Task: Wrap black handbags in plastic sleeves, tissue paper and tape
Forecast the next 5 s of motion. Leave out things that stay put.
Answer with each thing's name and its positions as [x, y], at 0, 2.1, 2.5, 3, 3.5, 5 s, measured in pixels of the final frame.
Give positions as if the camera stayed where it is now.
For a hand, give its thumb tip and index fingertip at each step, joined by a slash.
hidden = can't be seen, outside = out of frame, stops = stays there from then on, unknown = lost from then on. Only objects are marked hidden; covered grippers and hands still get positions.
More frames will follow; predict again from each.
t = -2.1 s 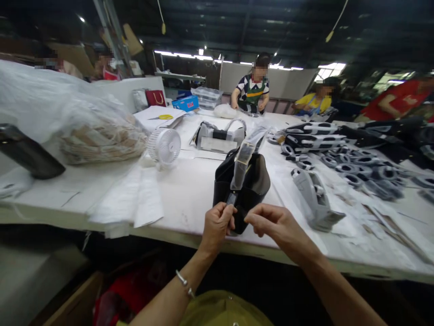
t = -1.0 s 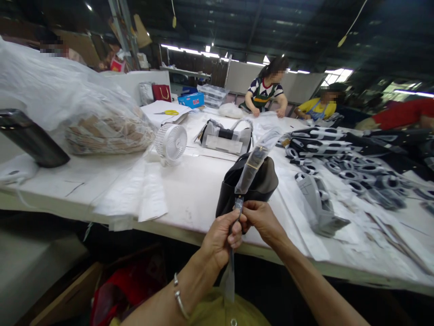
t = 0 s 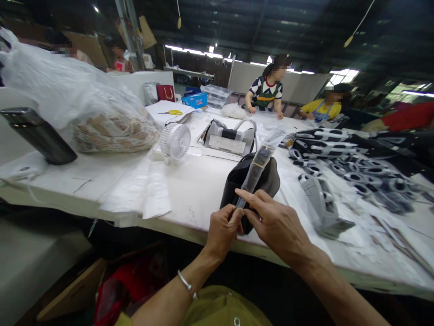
black handbag: [251, 187] [247, 194] [238, 182] [243, 180] [241, 177] [237, 181]
clear plastic sleeve: [238, 212] [231, 220] [231, 220] hidden hidden hidden
left hand: [242, 209]/[240, 224] [256, 264]/[258, 228] [227, 193]/[209, 178] [235, 185]/[227, 176] [259, 203]/[253, 204] [234, 220]/[229, 222]
right hand: [247, 209]/[237, 192] [265, 160]/[263, 155] [274, 179]/[271, 177] [253, 204]/[260, 210] [253, 236]/[252, 236] [388, 220]/[377, 227]

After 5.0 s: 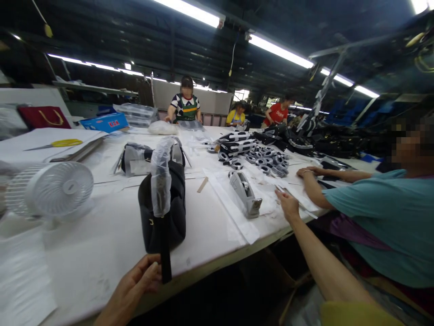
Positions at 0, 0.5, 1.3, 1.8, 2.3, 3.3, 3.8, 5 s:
black handbag: [163, 206] [163, 206] [163, 206] [163, 206] [149, 217] [150, 217] [151, 215] [157, 213]
clear plastic sleeve: hidden [234, 258] [158, 324] outside outside outside outside [159, 282]
left hand: [161, 264]/[163, 266] [216, 309]/[214, 256] [170, 297]/[158, 316] [128, 314]/outside [125, 324]/outside [145, 324]/outside [147, 324]/outside [156, 245]/[155, 252]
right hand: [275, 189]/[275, 196] [236, 253]/[246, 269] [166, 282]/[175, 288] [163, 259]/[172, 254] [144, 286]/[153, 282] [146, 287]/[153, 286] [147, 287]/[154, 286] [178, 249]/[179, 250]

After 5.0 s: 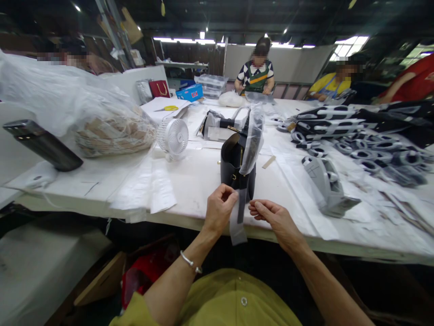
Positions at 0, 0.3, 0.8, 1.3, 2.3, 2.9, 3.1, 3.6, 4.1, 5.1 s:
black handbag: [239, 168] [238, 163] [235, 163] [234, 162] [233, 162] [231, 167] [230, 167] [232, 164] [238, 158] [237, 161]
clear plastic sleeve: [238, 217] [238, 197] [234, 200] [233, 200] [233, 189] [230, 209] [229, 206] [229, 204] stops
left hand: [237, 192]/[235, 197] [234, 173]/[235, 177] [231, 174]/[229, 177] [234, 179]/[230, 184] [229, 194]/[233, 183] [230, 182]/[232, 190] [237, 180]/[236, 188] [238, 179]/[235, 186] [242, 181]/[233, 184] [240, 182]/[231, 183]
right hand: [254, 202]/[249, 204] [251, 186]/[247, 191] [236, 174]/[239, 184] [234, 174]/[238, 184] [231, 173]/[236, 181] [231, 175]/[238, 187] [233, 177]/[237, 186] [234, 176]/[236, 185] [242, 174]/[242, 179] [350, 184]/[346, 189]

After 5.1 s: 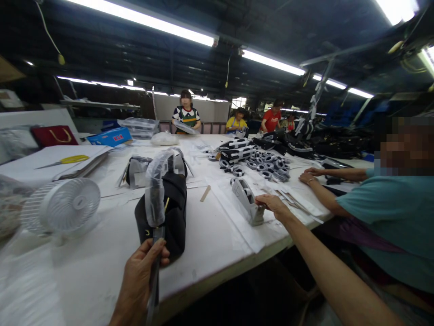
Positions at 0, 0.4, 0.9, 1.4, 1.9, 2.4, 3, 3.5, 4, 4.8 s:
black handbag: [163, 214] [163, 214] [163, 216] [162, 214] [161, 213] [156, 217] [154, 217] [158, 219] [154, 222] [154, 220]
clear plastic sleeve: [155, 274] [156, 271] [157, 270] [156, 275] [157, 284] [154, 280] [152, 294] [160, 307] [160, 296] [156, 270]
piece of clear tape: hidden hidden hidden hidden [147, 254] [155, 246] [160, 247] hidden hidden hidden
left hand: [167, 241]/[160, 244] [168, 241]/[160, 244] [169, 240]/[161, 242] [169, 242]/[161, 246] [164, 243]/[163, 253] [163, 244]/[163, 255] [159, 247]/[163, 257] [170, 250]/[171, 255] [167, 246]/[172, 256] [163, 258]/[168, 257]

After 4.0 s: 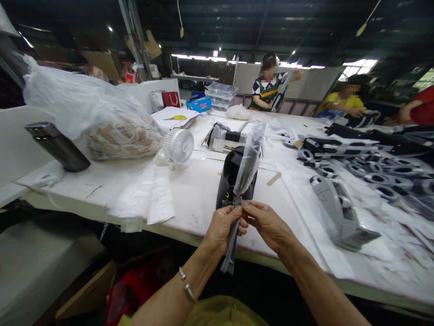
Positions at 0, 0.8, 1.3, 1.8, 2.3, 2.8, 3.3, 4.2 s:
black handbag: [237, 181] [236, 178] [236, 180] [236, 182] [236, 182] [237, 183] [236, 184] [248, 210]
clear plastic sleeve: [233, 237] [231, 217] [228, 237] [230, 232] [237, 233] [248, 234] [305, 227] [305, 227]
left hand: [246, 206]/[243, 215] [237, 212]/[241, 214] [241, 211]/[241, 216] [240, 208]/[242, 215] [244, 216]/[244, 224] [256, 263]/[258, 275] [220, 185]/[221, 185] [243, 214]/[244, 210]
right hand: [242, 202]/[242, 214] [234, 205]/[230, 207] [251, 206]/[237, 206] [248, 207]/[246, 210] [234, 197]/[236, 206] [236, 197]/[234, 205] [237, 218]/[254, 198] [281, 202]/[281, 200]

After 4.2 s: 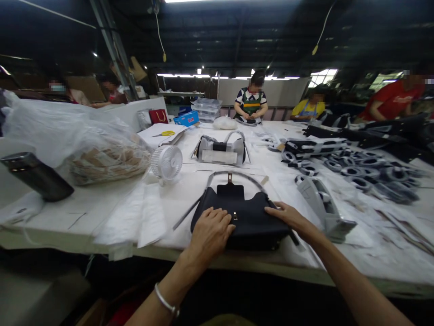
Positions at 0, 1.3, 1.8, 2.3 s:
black handbag: [239, 217] [227, 213] [227, 209] [227, 214]
left hand: [232, 223]/[234, 219] [217, 230]/[220, 216] unknown
right hand: [268, 205]/[269, 203] [249, 241]/[244, 224] [251, 231]/[245, 225] [241, 250]/[238, 219]

